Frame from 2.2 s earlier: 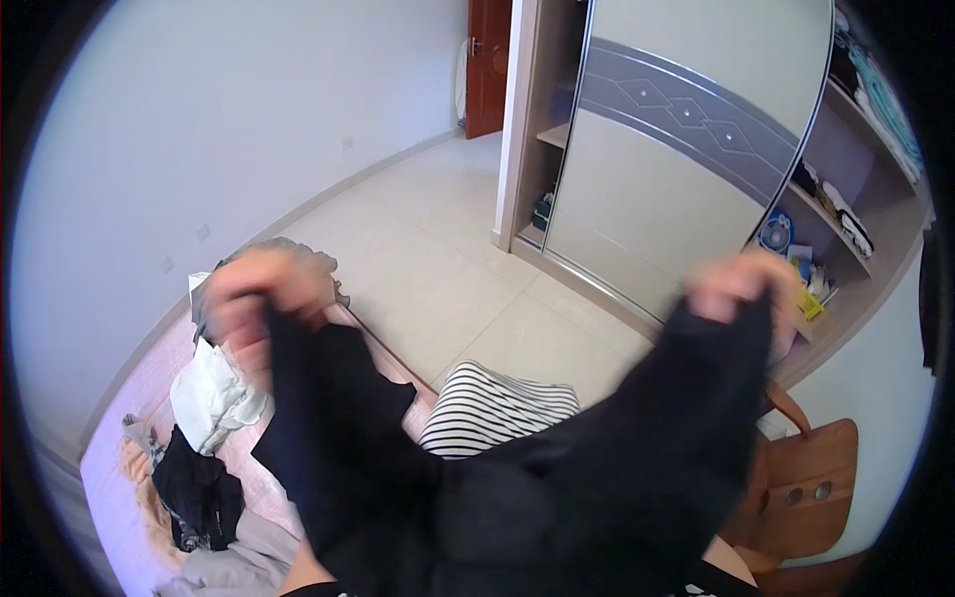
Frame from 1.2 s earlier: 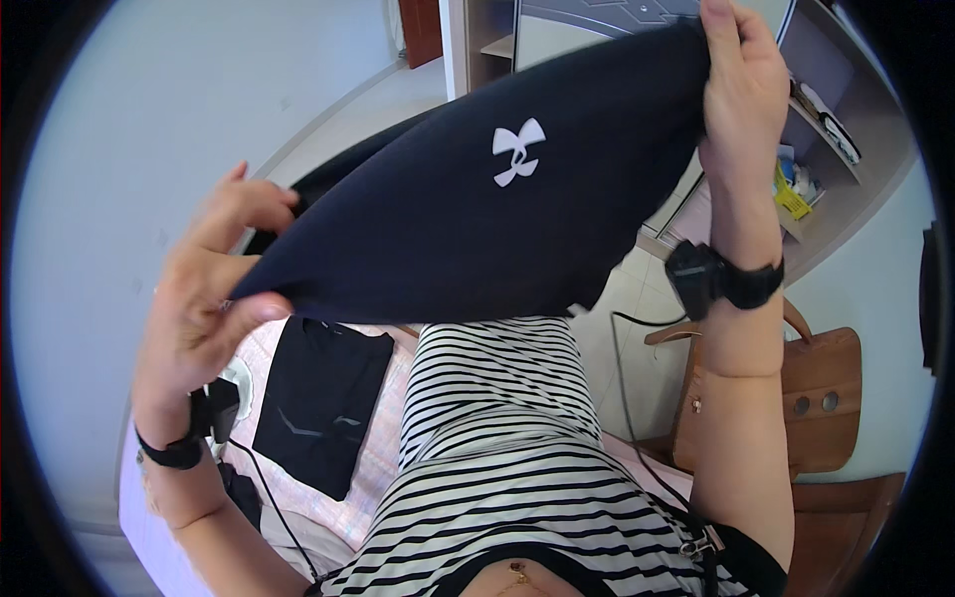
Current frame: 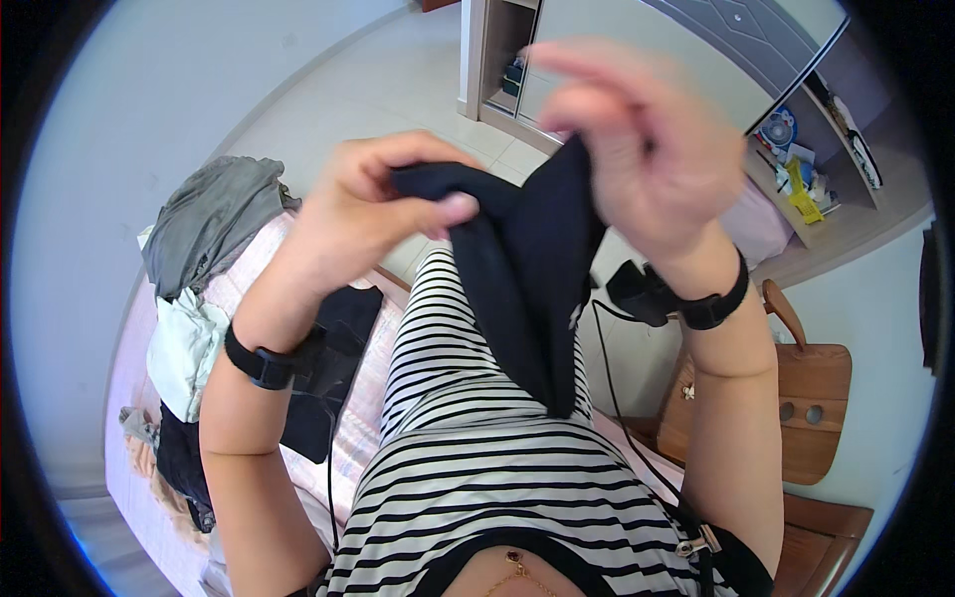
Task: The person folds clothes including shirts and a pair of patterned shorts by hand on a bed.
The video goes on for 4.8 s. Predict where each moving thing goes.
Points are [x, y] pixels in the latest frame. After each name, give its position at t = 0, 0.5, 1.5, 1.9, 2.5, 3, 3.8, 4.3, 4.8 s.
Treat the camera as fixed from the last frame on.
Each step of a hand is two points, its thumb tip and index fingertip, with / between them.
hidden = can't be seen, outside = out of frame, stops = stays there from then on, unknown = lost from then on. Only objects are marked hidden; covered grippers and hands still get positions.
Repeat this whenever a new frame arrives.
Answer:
black T-shirt with white logo: [525, 269] [438, 112] [425, 330] [421, 327] [410, 361] [407, 358] [441, 332] [460, 165] [472, 128]
left hand: [461, 208]/[469, 162] [120, 170]/[127, 158] [311, 397]/[308, 386] [278, 451]/[264, 446] [335, 458]/[329, 455] [333, 441]/[328, 437] [187, 357]/[187, 354] [120, 156]/[118, 152] [98, 183]/[95, 180]
right hand: [576, 87]/[560, 44] [795, 63]/[779, 62] [583, 339]/[590, 326] [644, 331]/[640, 310] [631, 417]/[637, 415] [647, 406]/[652, 399] [722, 330]/[732, 300] [778, 108]/[795, 77] [825, 134]/[833, 111]

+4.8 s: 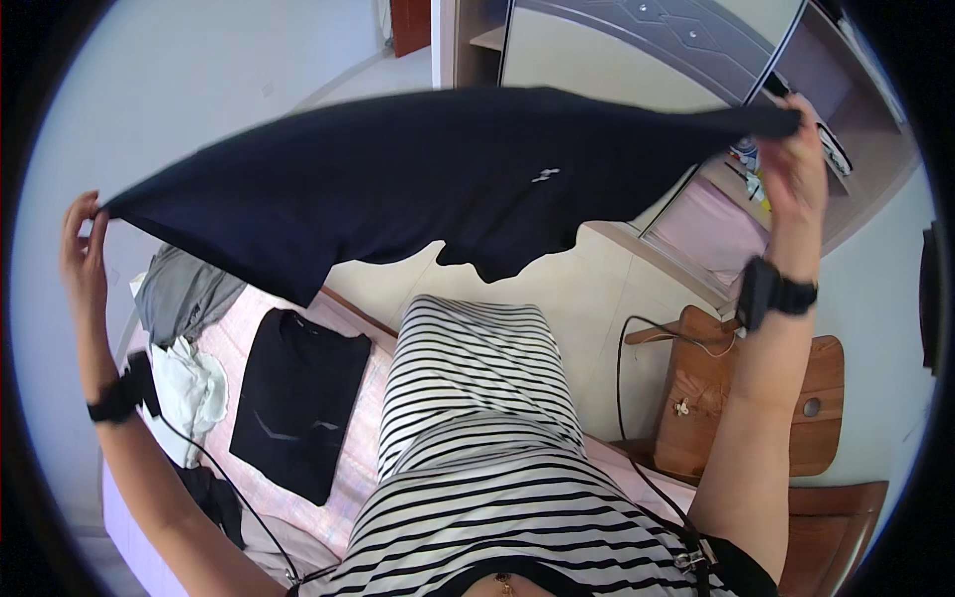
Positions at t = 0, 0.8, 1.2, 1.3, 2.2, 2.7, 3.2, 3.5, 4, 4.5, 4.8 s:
black T-shirt with white logo: [440, 172] [436, 369] [407, 374] [404, 375] [414, 360] [416, 363] [413, 362] [404, 357] [382, 202] [371, 176] [338, 193]
left hand: [92, 225]/[89, 222] [231, 401]/[254, 399] [296, 428]/[280, 422] [298, 433]/[289, 432] [278, 382]/[265, 368] [253, 389]/[243, 364] [291, 360]/[280, 339] [251, 329]/[242, 308] [109, 191]/[125, 167] [75, 154]/[75, 143] unknown
right hand: [776, 127]/[782, 102] [628, 281]/[622, 279] [599, 344]/[588, 353] [599, 350]/[589, 356] [606, 335]/[597, 336] [622, 349]/[613, 346] [615, 361]/[607, 360] [634, 303]/[631, 294] [704, 77]/[690, 71] [699, 41]/[684, 36] [736, 96]/[715, 73]

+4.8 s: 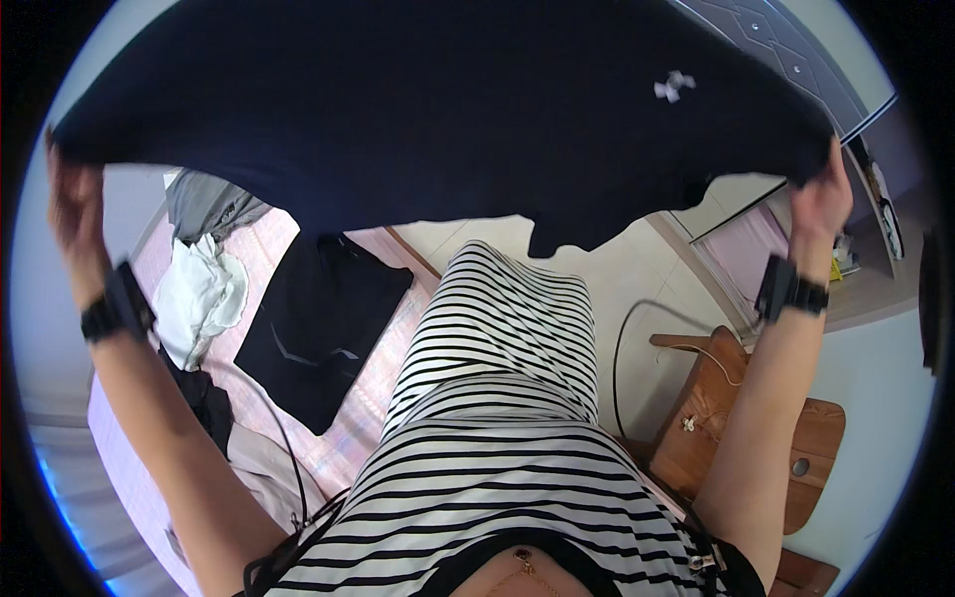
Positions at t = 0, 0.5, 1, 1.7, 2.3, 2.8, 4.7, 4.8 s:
black T-shirt with white logo: [455, 104] [433, 334] [430, 315] [467, 313] [531, 212] [496, 100] [503, 595] [488, 579]
left hand: [60, 166]/[59, 138] [224, 433]/[210, 402] [314, 315]/[295, 301] [294, 326]/[274, 294] [164, 214]/[174, 176] [137, 98]/[146, 70] [154, 250]/[202, 200] [212, 241]/[268, 193]
right hand: [833, 147]/[820, 119] [689, 368]/[676, 350] [655, 336]/[650, 324] [640, 336]/[644, 308] [751, 198]/[747, 172] [830, 106]/[832, 96] [872, 300]/[869, 275] [824, 266]/[818, 237]

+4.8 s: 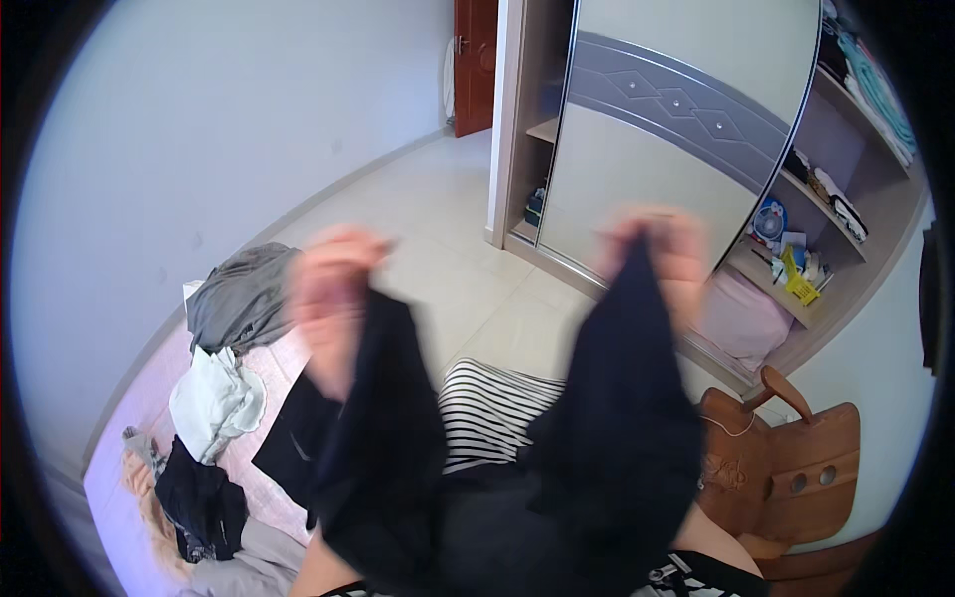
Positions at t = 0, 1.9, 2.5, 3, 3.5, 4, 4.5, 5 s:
black T-shirt with white logo: [500, 530] [299, 344] [287, 426] [359, 463] [344, 445] [340, 442] [333, 434] [333, 434]
right hand: [667, 233]/[660, 222] [361, 163]/[369, 150] [405, 282]/[369, 287] [442, 409]/[427, 406] [331, 368]/[331, 359] [330, 361]/[329, 340] [357, 431]/[330, 402] [385, 406]/[375, 397]

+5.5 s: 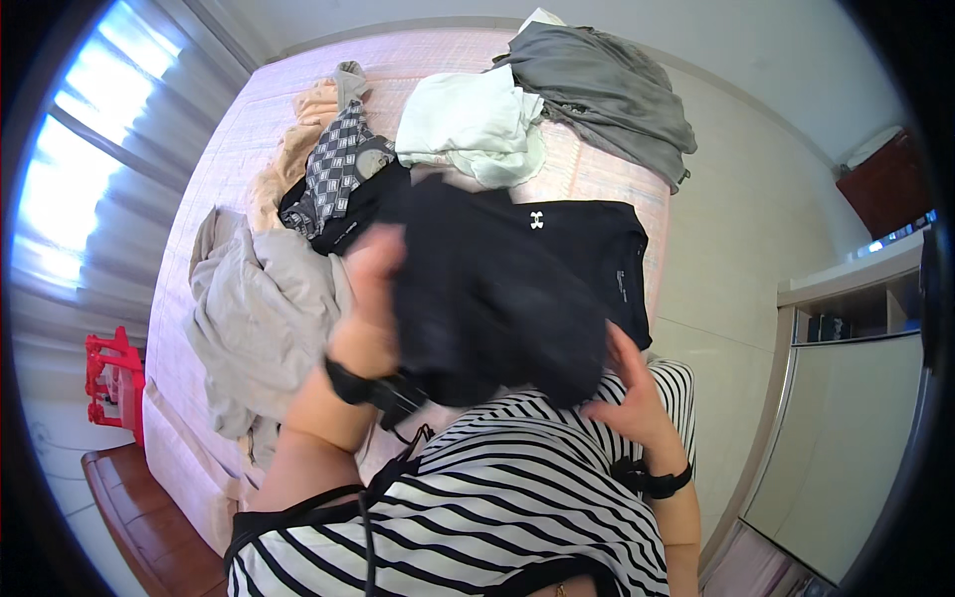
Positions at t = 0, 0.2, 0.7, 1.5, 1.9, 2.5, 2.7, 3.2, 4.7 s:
black shirt with faint gray pattern: [492, 291] [625, 371] [610, 392] [606, 389] [684, 422] [821, 416] [845, 391] [850, 365] [579, 442]
left hand: [387, 246]/[432, 209] [585, 309]/[610, 296] [576, 315]/[579, 317] [627, 347]/[636, 346] [646, 298]/[638, 298] [813, 149]/[809, 119] [813, 70]/[802, 40] outside [522, 381]/[545, 358]
right hand: [583, 403]/[605, 330] [595, 415]/[631, 357] [653, 447]/[673, 419] [623, 428]/[650, 391] [752, 459]/[763, 448] unknown

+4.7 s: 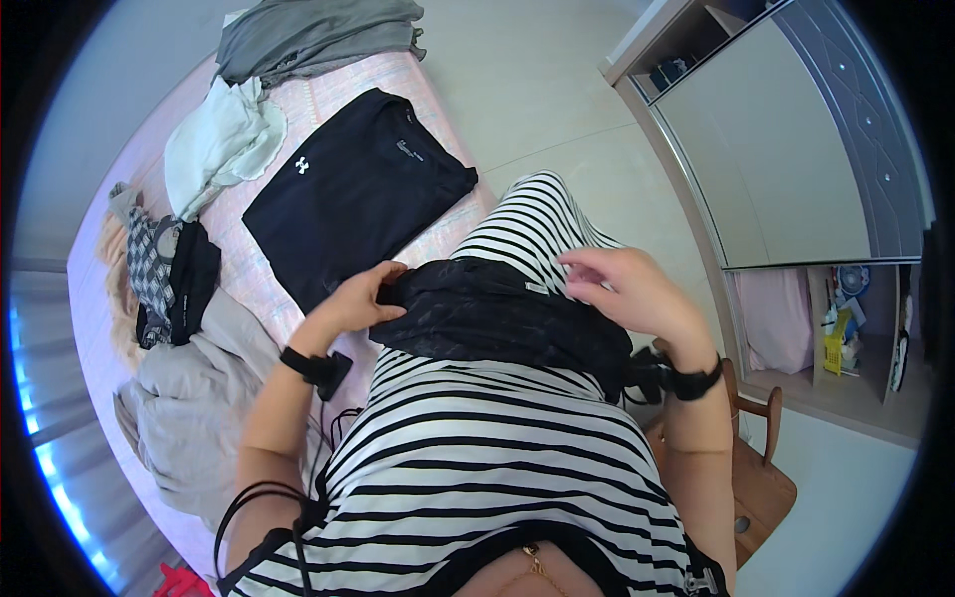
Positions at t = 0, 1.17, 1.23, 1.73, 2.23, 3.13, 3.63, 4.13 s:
black shirt with faint gray pattern: [492, 313] [684, 180] [721, 183] [878, 270] [829, 189] [518, 250] [514, 245] [527, 245]
left hand: [400, 304]/[404, 268] [489, 236]/[507, 167] [527, 230]/[542, 156] [608, 297]/[627, 277] [456, 61]/[457, 48] [245, 204]/[249, 185] [254, 195]/[264, 181] [241, 176]/[253, 169]
right hand: [574, 289]/[567, 265] [814, 77]/[764, 46] [866, 92]/[819, 48] unknown

